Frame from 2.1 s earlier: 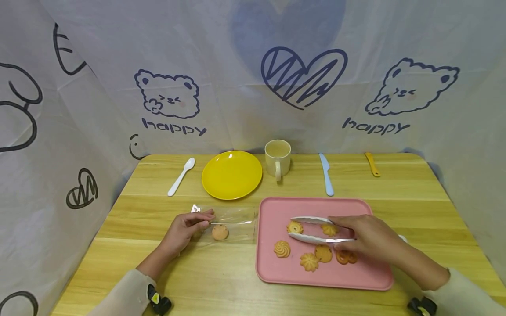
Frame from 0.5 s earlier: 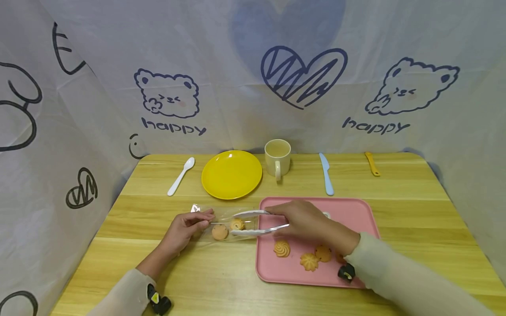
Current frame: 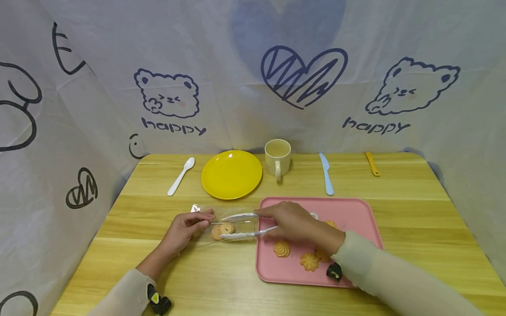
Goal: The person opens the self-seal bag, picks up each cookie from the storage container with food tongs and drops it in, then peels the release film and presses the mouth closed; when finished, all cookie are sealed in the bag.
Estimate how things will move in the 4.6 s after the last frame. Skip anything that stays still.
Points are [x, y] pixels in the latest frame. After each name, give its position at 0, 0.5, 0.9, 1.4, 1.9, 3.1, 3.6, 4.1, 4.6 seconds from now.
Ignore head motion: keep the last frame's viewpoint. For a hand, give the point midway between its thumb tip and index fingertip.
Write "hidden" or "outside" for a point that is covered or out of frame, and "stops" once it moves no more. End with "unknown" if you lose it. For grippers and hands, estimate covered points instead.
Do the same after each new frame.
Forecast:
metal food tongs: [252, 226] [252, 225] [254, 225] [262, 224] [279, 225] [309, 247] [310, 248] [310, 249] [308, 243]
right hand: [256, 221] [256, 222] [258, 221] [267, 221] [282, 222] [309, 244] [312, 245] [311, 244] [310, 240]

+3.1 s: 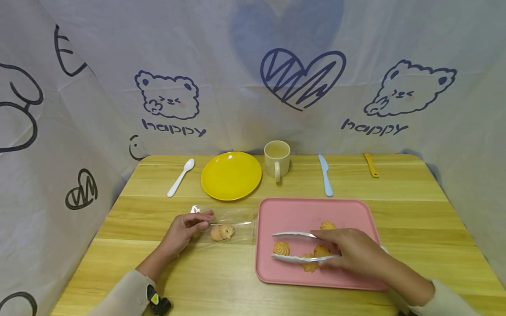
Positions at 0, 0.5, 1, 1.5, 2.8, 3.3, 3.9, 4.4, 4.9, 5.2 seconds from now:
metal food tongs: [308, 248] [310, 249] [309, 250] [308, 244] [265, 222] [261, 223] [263, 222] [268, 220] [283, 220] [297, 222]
round swirl cookie: [281, 249] [281, 249] [281, 250] [281, 245] [240, 224] stops
right hand: [308, 245] [311, 246] [310, 245] [309, 241] [267, 220] [265, 220] [267, 219] [273, 218] [287, 217] [300, 220]

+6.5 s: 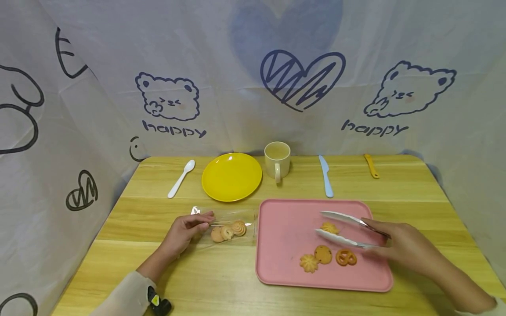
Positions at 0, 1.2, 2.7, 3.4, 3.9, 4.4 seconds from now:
metal food tongs: [353, 230] [360, 236] [311, 223] [277, 221] [264, 222] [258, 221]
golden ridged cookie: [330, 229] [330, 228] [284, 222] [251, 222] [237, 223] [232, 222]
right hand: [354, 232] [360, 235] [313, 221] [281, 218] [267, 219] [262, 218]

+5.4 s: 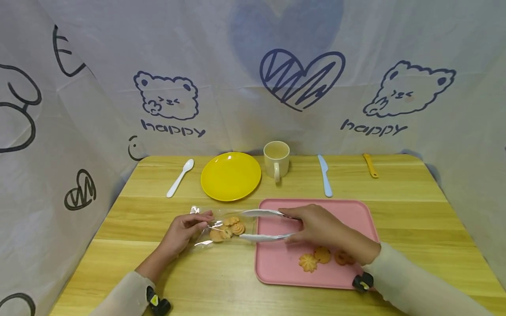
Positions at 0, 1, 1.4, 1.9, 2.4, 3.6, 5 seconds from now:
metal food tongs: [272, 225] [305, 228] [322, 228] [357, 246] [379, 261] [379, 257] [293, 220]
pretzel-shaped cookie: [344, 258] [344, 258] [344, 258] [344, 258] [344, 258] [345, 249] [270, 220]
right hand: [278, 222] [310, 227] [325, 228] [356, 245] [375, 259] [377, 255] [298, 218]

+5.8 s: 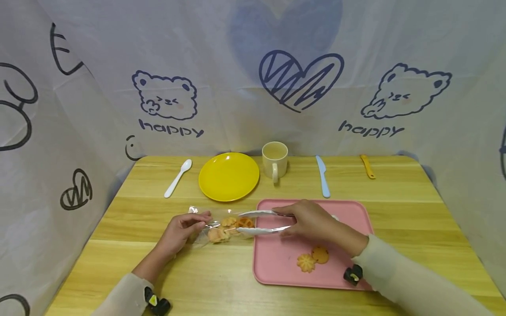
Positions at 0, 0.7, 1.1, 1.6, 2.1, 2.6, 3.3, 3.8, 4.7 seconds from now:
metal food tongs: [268, 222] [248, 221] [250, 222] [253, 226] [251, 228] [273, 227] [309, 234] [340, 243] [355, 253]
pretzel-shaped cookie: [245, 223] [227, 223] [227, 223] [232, 227] stops
right hand: [272, 219] [254, 218] [256, 219] [259, 222] [259, 223] [278, 223] [312, 231] [340, 240] [355, 250]

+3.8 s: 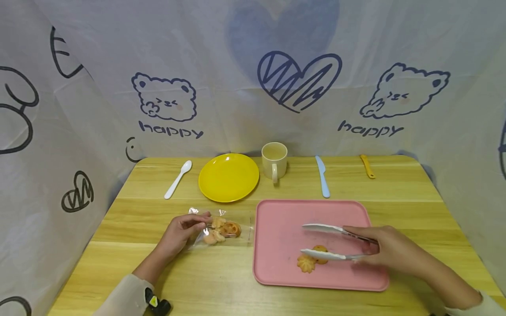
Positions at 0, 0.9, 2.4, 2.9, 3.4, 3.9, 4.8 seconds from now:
metal food tongs: [339, 243] [355, 252] [329, 241] [298, 232] [271, 224] [256, 225] [257, 225]
round chocolate chip cookie: [320, 254] [320, 252] [297, 241] [268, 234] [244, 226] [229, 227] [223, 228]
right hand: [340, 240] [354, 249] [331, 237] [302, 228] [277, 221] [262, 221] [264, 222]

